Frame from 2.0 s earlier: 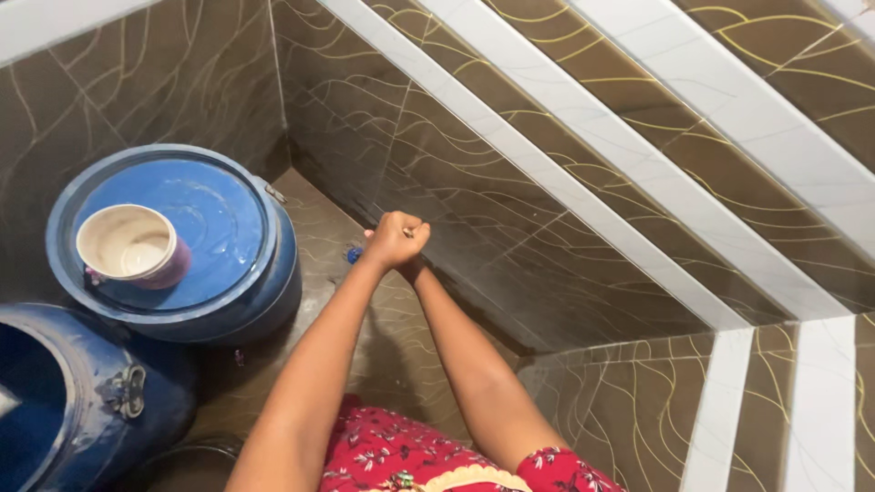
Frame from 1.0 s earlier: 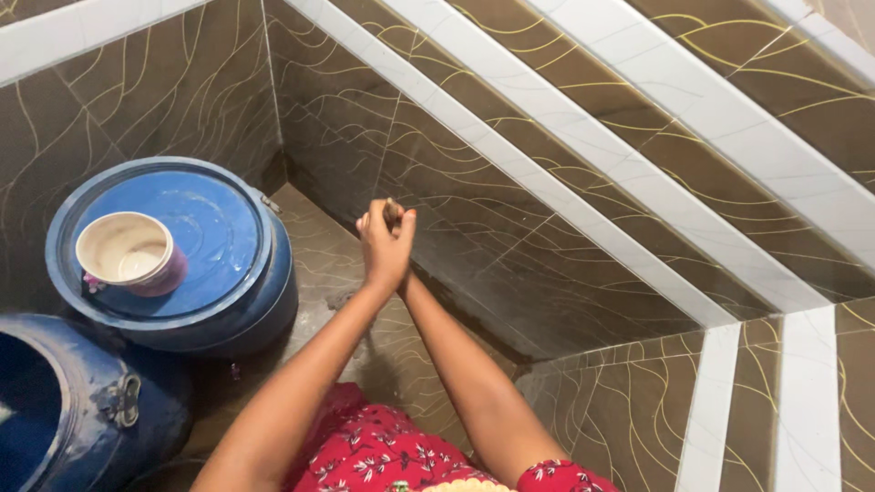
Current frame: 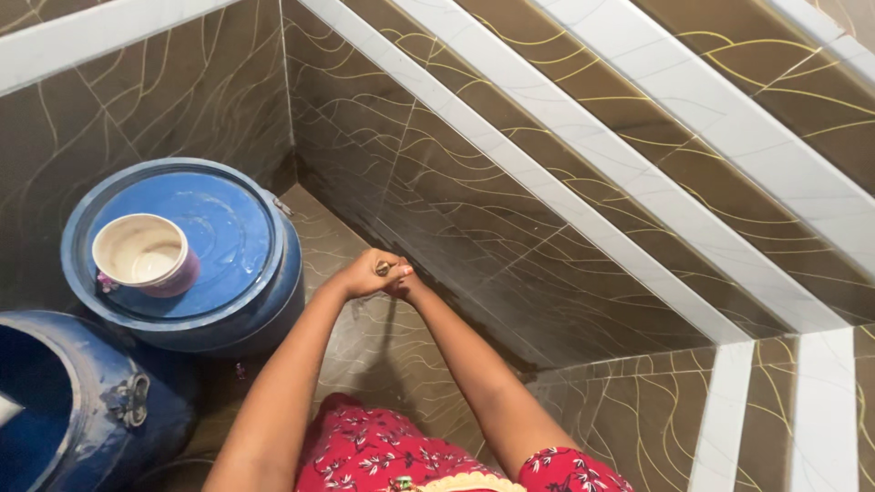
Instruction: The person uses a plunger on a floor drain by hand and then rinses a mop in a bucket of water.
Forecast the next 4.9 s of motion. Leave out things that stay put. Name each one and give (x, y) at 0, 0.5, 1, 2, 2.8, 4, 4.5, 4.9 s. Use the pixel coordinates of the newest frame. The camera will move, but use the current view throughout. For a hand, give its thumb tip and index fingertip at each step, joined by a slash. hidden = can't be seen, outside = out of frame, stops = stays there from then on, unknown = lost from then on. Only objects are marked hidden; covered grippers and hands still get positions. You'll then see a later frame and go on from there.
long-handled mop with blue collar: (383, 269) (402, 302) (391, 288) (355, 302) (380, 321) (378, 297) (363, 348) (395, 316)
left hand: (409, 267)/(398, 281) (428, 275)/(409, 288) (395, 220)/(384, 237) (392, 231)/(371, 248) (401, 232)/(381, 256) (392, 298)/(377, 303) (392, 304)/(371, 314) (451, 276)/(420, 284)
right hand: (371, 271)/(369, 271) (383, 287)/(382, 279) (364, 253)/(363, 231) (338, 261)/(339, 254) (357, 273)/(359, 255) (348, 300)/(351, 296) (350, 308)/(356, 305) (411, 261)/(410, 269)

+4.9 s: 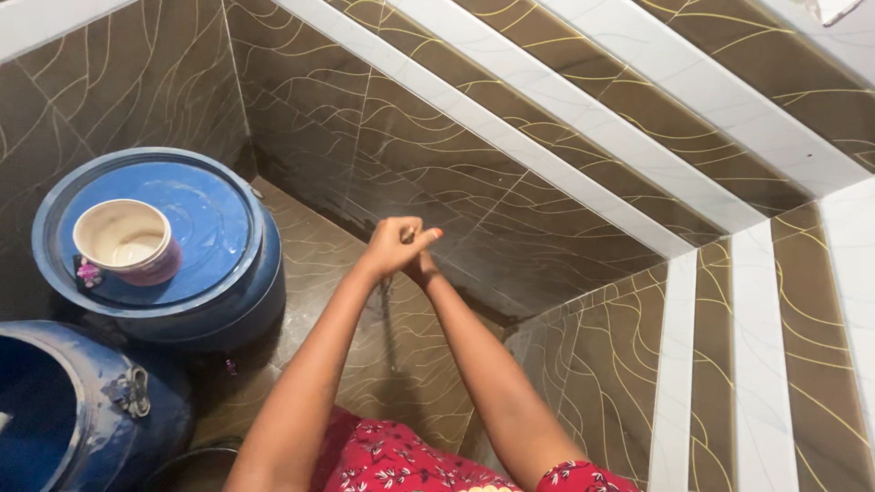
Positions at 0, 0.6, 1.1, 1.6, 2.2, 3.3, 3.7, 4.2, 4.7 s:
long-handled mop with blue collar: (386, 283) (408, 265) (413, 275) (434, 291) (427, 314) (382, 293) (419, 323) (438, 336) (423, 271)
left hand: (435, 233)/(407, 246) (421, 282)/(410, 288) (421, 303)/(398, 312) (458, 317)/(436, 322) (457, 316)/(445, 330) (415, 282)/(400, 297) (446, 282)/(424, 293) (466, 258)/(442, 275) (450, 250)/(439, 261)
right hand: (394, 232)/(394, 240) (379, 286)/(380, 281) (383, 306)/(386, 301) (410, 314)/(416, 310) (419, 317)/(422, 320) (367, 295)/(370, 283) (391, 296)/(396, 281) (409, 281)/(410, 266) (405, 260)/(399, 256)

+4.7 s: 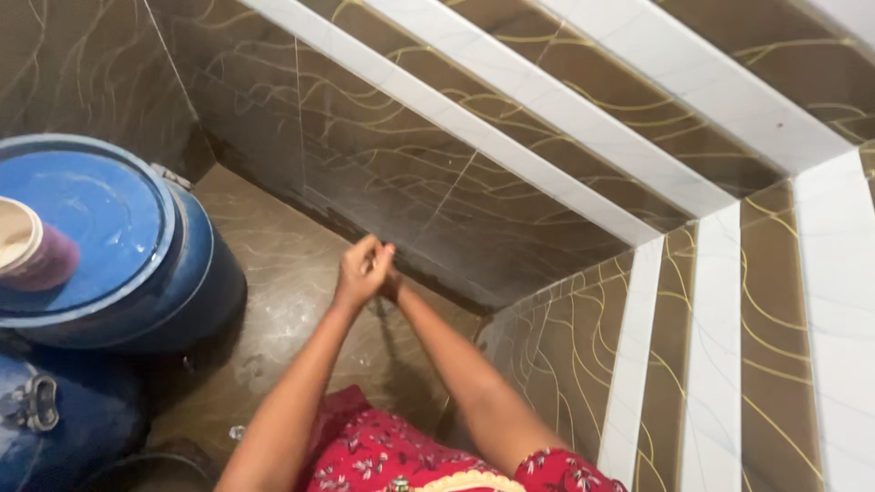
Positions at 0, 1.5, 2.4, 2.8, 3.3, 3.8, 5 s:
long-handled mop with blue collar: (369, 261) (365, 265) (345, 306) (348, 303) (388, 267) (425, 308) (463, 282)
left hand: (388, 237)/(378, 250) (396, 266)/(384, 278) (375, 248)/(368, 255) (377, 251)/(370, 249) (346, 247)/(341, 243) (363, 295)/(375, 293) (477, 286)/(491, 288)
right hand: (354, 250)/(350, 246) (354, 272)/(354, 268) (340, 280)/(345, 273) (344, 267)/(352, 256) (332, 269)/(330, 269) (361, 299)/(361, 295) (456, 281)/(459, 286)

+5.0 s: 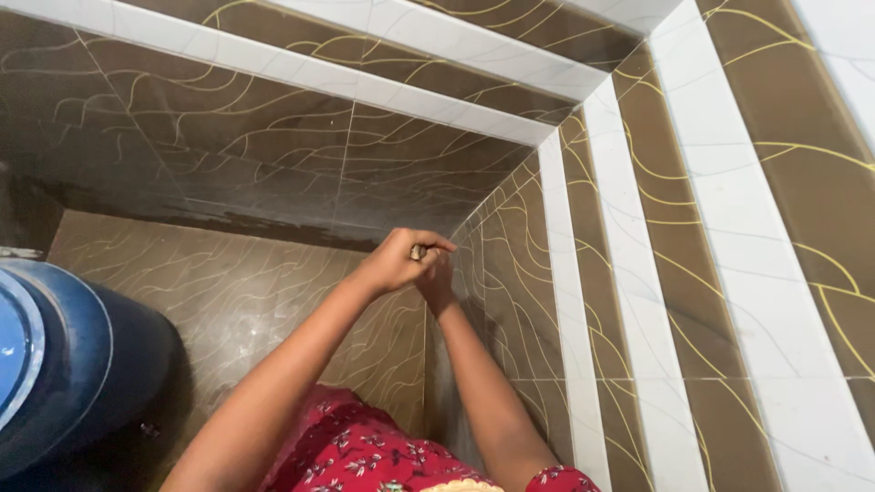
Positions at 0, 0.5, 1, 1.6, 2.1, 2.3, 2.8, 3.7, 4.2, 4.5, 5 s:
long-handled mop with blue collar: (417, 253) (461, 249) (436, 265) (440, 268) (463, 234) (463, 234) (465, 266) (424, 314) (418, 267) (410, 274) (409, 279)
left hand: (432, 254)/(446, 250) (473, 254)/(472, 252) (486, 223)/(492, 219) (510, 209)/(513, 206) (467, 238)/(474, 235) (467, 237)/(473, 233) (472, 272)/(473, 264) (487, 233)/(481, 231) (483, 242)/(475, 231) (469, 238)/(458, 246) (474, 253)/(470, 257)
right hand: (410, 252)/(414, 257) (429, 243)/(437, 226) (446, 225)/(452, 207) (464, 220)/(472, 196) (429, 236)/(437, 215) (429, 238)/(430, 221) (425, 278)/(437, 248) (431, 263)/(440, 241) (475, 229)/(454, 218) (469, 229)/(446, 230) (417, 262)/(436, 250)

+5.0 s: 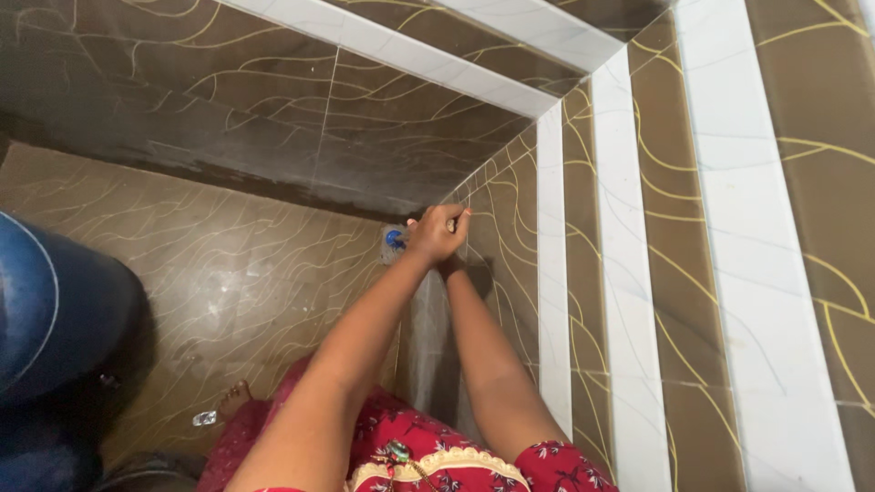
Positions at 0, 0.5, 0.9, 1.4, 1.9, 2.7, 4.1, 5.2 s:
long-handled mop with blue collar: (396, 239) (386, 267) (389, 284) (362, 246) (380, 275) (334, 253) (338, 263) (327, 289)
left hand: (466, 213)/(462, 218) (466, 221)/(458, 229) (462, 201)/(446, 210) (435, 231)/(429, 233) (420, 214)/(411, 219) (430, 198)/(409, 210) (407, 186)/(389, 212) (413, 254)/(395, 264)
right hand: (404, 224)/(425, 212) (403, 236)/(417, 222) (399, 221)/(411, 197) (392, 216)/(393, 212) (360, 237)/(369, 216) (363, 216)/(374, 204) (352, 209)/(362, 207) (348, 263)/(354, 251)

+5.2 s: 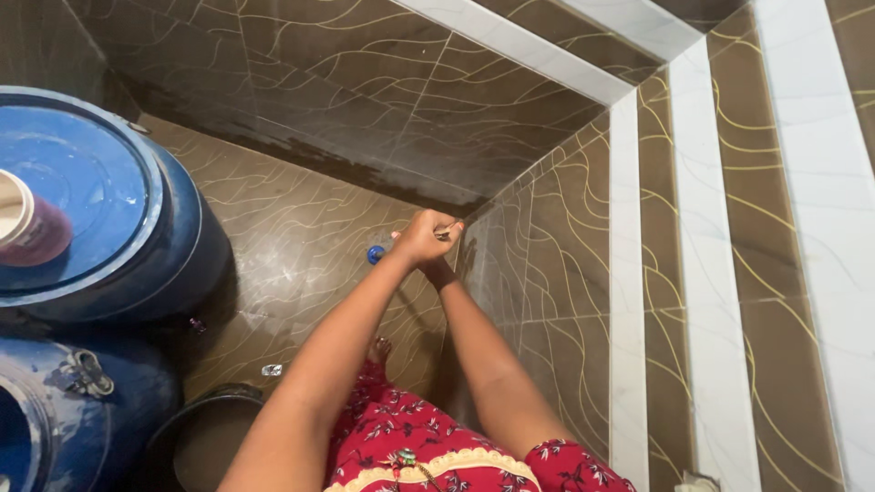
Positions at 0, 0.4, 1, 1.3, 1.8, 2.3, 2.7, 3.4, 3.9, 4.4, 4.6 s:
long-handled mop with blue collar: (379, 253) (382, 258) (456, 242) (411, 264) (411, 243) (425, 288) (417, 311) (421, 301) (431, 310) (495, 217) (446, 266)
left hand: (459, 226)/(442, 234) (469, 242)/(454, 248) (479, 250)/(447, 248) (515, 213)/(485, 202) (474, 228)/(461, 241) (477, 229)/(459, 242) (482, 237)/(462, 246) (485, 249)/(459, 263) (491, 260)/(466, 270) (523, 226)/(510, 224) (516, 223)/(503, 225)
right hand: (396, 235)/(402, 225) (398, 245)/(408, 237) (408, 254)/(414, 230) (432, 228)/(432, 214) (456, 222)/(429, 225) (420, 240)/(422, 229) (424, 253)/(420, 238) (417, 256)/(421, 241) (423, 273)/(423, 252) (450, 238)/(459, 226) (461, 230)/(461, 228)

